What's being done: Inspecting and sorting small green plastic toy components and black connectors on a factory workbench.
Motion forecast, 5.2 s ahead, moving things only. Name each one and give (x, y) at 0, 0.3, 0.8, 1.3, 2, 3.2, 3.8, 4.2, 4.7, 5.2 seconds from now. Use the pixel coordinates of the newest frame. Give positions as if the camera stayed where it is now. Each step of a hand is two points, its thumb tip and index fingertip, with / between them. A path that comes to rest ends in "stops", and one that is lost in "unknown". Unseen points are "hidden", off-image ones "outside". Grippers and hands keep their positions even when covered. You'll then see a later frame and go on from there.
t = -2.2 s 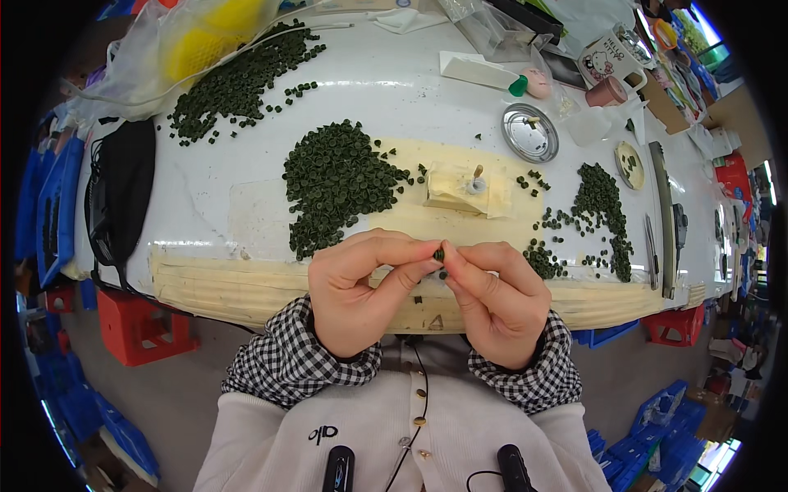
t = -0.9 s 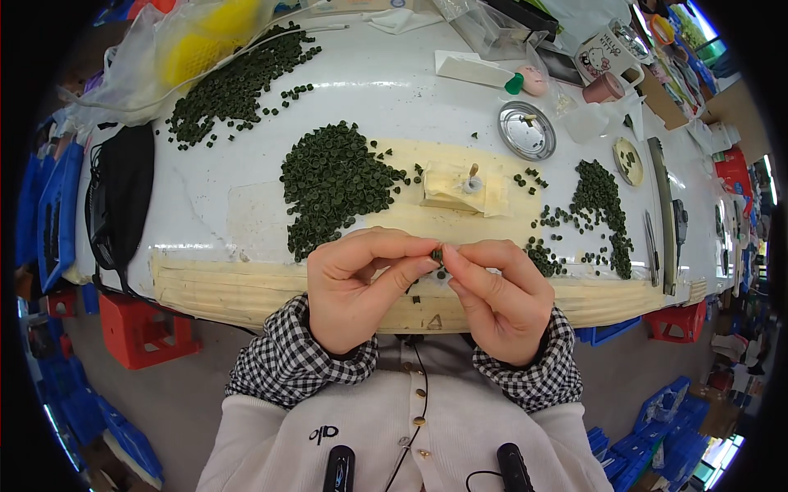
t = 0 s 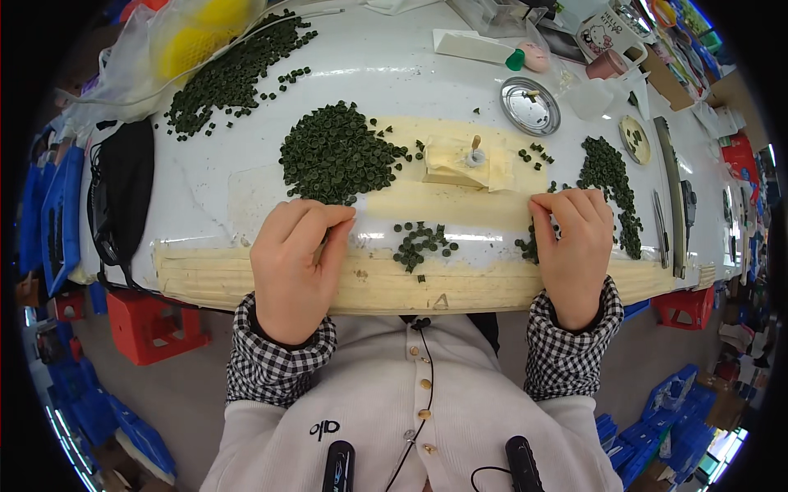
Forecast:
small green plastic cone piece: hidden hidden hidden (434, 215) (448, 234) (437, 223) (438, 220) (439, 221) (441, 224) (444, 225)
left hand: (341, 225)/(342, 215) (349, 207)/(345, 201) (349, 213)/(342, 203) (424, 218)/(438, 199) (432, 245)/(443, 223) (426, 236)/(436, 211) (424, 237)/(435, 214) (423, 236)/(427, 214) (430, 239)/(434, 217) (429, 242)/(435, 217)
right hand: (539, 207)/(545, 204) (539, 209)/(547, 210) (510, 240)/(515, 229) (475, 234)/(467, 213) (460, 239)/(461, 222) (453, 248)/(445, 219) (453, 246)/(446, 212) (453, 255)/(446, 215) (453, 257)/(446, 221) (457, 258)/(450, 222)

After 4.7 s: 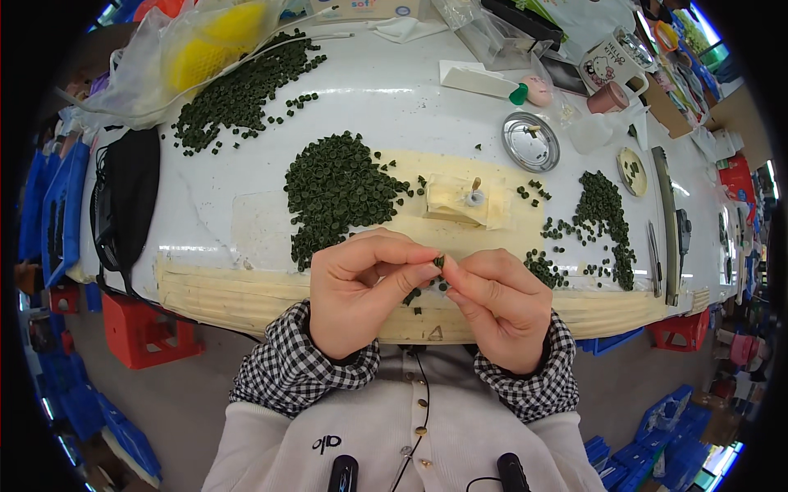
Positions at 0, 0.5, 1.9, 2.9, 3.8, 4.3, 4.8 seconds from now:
needle tool with wooden handle: (475, 186) (475, 186) (470, 247) (473, 188) stops
left hand: (427, 274)/(432, 254) (426, 277)/(433, 255) (423, 269)/(426, 247) (422, 267)/(425, 246) (422, 271)/(430, 252) (370, 291)/(377, 281) (344, 246)/(343, 234)
right hand: (448, 292)/(443, 259) (452, 293)/(447, 261) (472, 238)/(480, 227) (490, 194)/(492, 175) (454, 290)/(443, 253) (523, 281)/(527, 267) (513, 276)/(521, 267)

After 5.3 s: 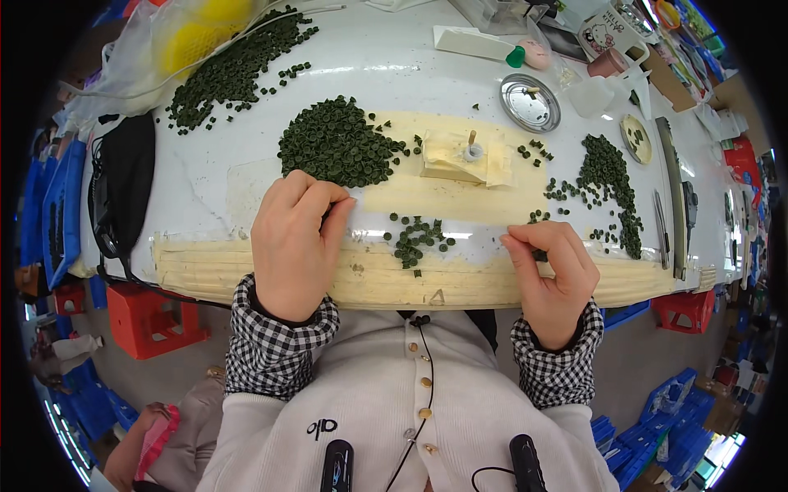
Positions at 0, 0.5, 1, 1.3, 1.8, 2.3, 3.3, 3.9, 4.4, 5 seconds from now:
small green plastic cone piece: (391, 215) (444, 238) (436, 228) (435, 226) (434, 222) (434, 222) (441, 226) (441, 220) (436, 221) (434, 219)
tiny dark green connector: hidden (468, 235) (465, 226) (469, 225) (469, 222) (459, 221) (450, 222) hidden hidden hidden
left hand: (341, 200)/(336, 197) (427, 254)/(430, 230) (423, 238)/(433, 213) (424, 239)/(429, 215) (423, 236)/(433, 209) (421, 238)/(432, 210) (428, 243)/(433, 216) (424, 240)/(426, 217) (421, 235)/(425, 214) (419, 232)/(420, 209)
right hand: (509, 242)/(518, 231) (471, 247)/(465, 223) (471, 239)/(465, 220) (470, 236)/(470, 216) (476, 228)/(463, 209) (460, 235)/(466, 212) (452, 234)/(453, 211) (450, 242)/(448, 212) (450, 251)/(442, 211) (450, 254)/(441, 210)

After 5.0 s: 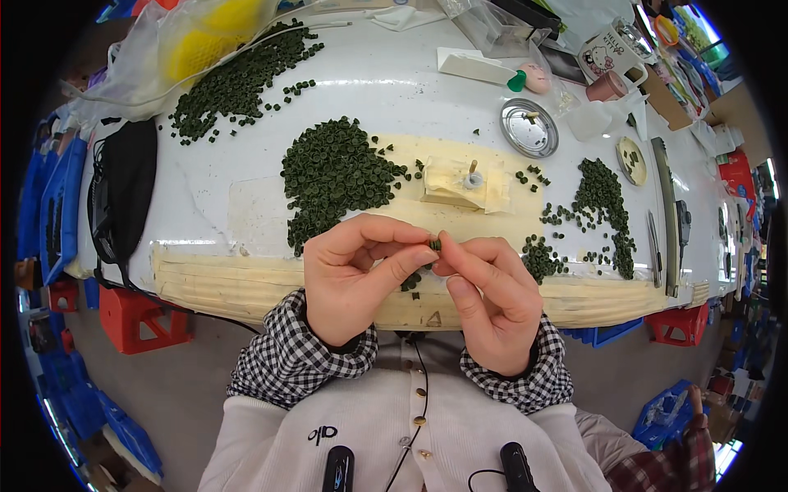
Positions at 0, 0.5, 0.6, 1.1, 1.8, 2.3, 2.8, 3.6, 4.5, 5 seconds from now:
needle tool with wooden handle: (473, 169) (473, 169) (473, 169) (473, 169) (473, 169) (473, 169) (508, 172) (455, 226) (473, 168) (473, 168)
right hand: (448, 278)/(442, 237) (451, 275)/(445, 234) (449, 278)/(443, 239) (454, 278)/(443, 247) (460, 273)/(448, 237) (500, 223)/(506, 182) (513, 175)/(525, 167) (474, 214)/(474, 206) (451, 272)/(442, 234) (451, 274)/(441, 237)

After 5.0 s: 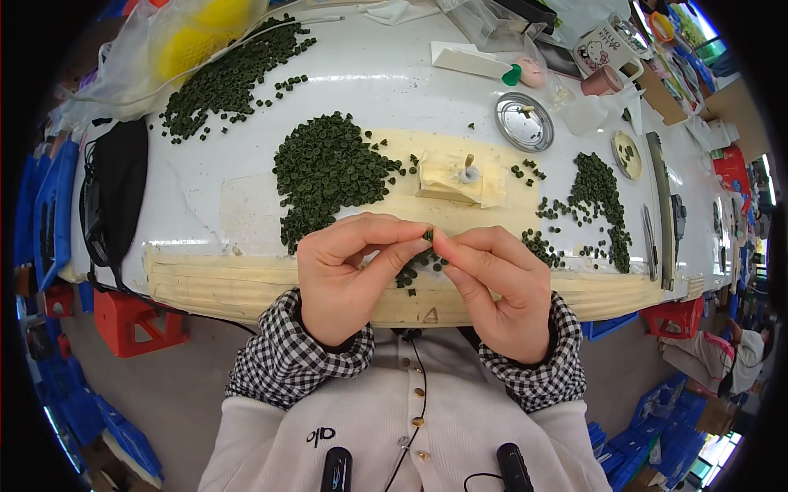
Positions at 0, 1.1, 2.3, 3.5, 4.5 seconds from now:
small green plastic cone piece: hidden hidden (431, 258) (447, 247) (445, 243)
tiny dark green connector: hidden hidden (491, 255) (456, 245) hidden
left hand: (413, 247)/(420, 229) (328, 231)/(323, 227) (417, 268)/(421, 242) (433, 261)/(438, 234) (429, 257)/(430, 231)
right hand: (448, 270)/(437, 232) (515, 248)/(520, 239) (500, 256)/(485, 244) (454, 255)/(458, 226) (448, 273)/(455, 223)

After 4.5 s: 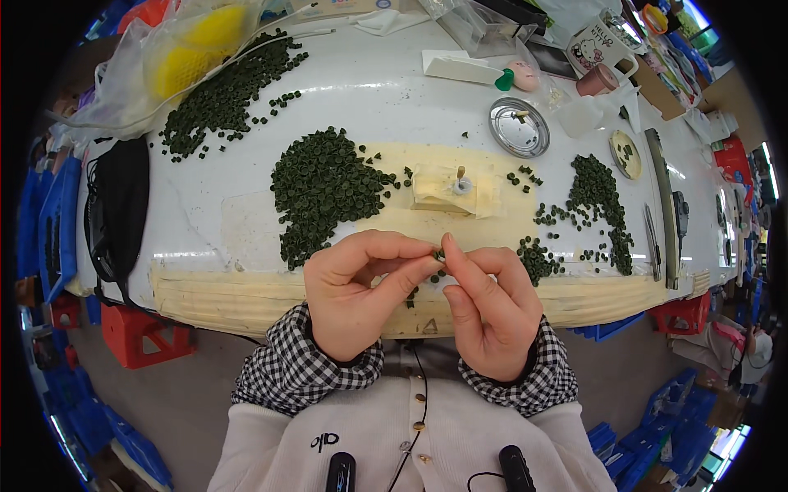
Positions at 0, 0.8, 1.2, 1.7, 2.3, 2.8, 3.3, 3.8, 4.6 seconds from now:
needle tool with wooden handle: (461, 175) (461, 175) (461, 175) (461, 175) (457, 171) (455, 226) (451, 225) (462, 172) (465, 172)
small green plastic cone piece: (440, 256) (438, 252) (439, 253) (438, 256) (425, 244) stops
left hand: (425, 270)/(425, 244) (423, 267)/(427, 247) (426, 267)/(427, 246) (420, 269)/(425, 253) (408, 257)/(411, 237) (414, 258)/(416, 240) (413, 257)/(415, 239) (407, 256)/(410, 236) (413, 257)/(417, 240)
right hand: (444, 285)/(448, 236) (451, 286)/(447, 248) (454, 288)/(448, 249) (454, 285)/(443, 253) (465, 177)/(473, 165) (466, 217)/(455, 209) (461, 219)/(453, 215) (473, 175)/(480, 165) (450, 279)/(436, 243)

